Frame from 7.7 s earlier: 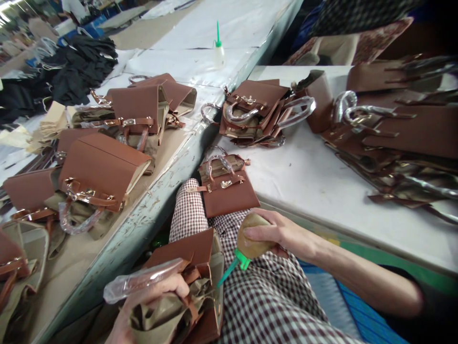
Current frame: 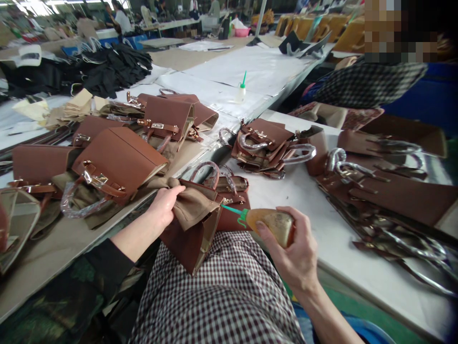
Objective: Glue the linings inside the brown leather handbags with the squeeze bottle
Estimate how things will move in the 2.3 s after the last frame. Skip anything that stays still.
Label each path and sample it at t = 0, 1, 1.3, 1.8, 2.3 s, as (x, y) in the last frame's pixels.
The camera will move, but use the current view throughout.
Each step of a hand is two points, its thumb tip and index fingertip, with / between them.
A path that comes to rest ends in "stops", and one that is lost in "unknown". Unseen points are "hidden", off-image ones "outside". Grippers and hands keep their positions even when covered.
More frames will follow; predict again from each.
amber squeeze bottle with green nozzle: (270, 226) (263, 251) (258, 248) (249, 249) (246, 247)
brown leather handbag with olive lining: hidden (190, 217) (187, 216) (181, 218) (168, 229)
right hand: (260, 222)/(276, 210) (259, 245)/(262, 236) (253, 247)/(260, 234) (243, 247)/(249, 235) (242, 246)/(247, 234)

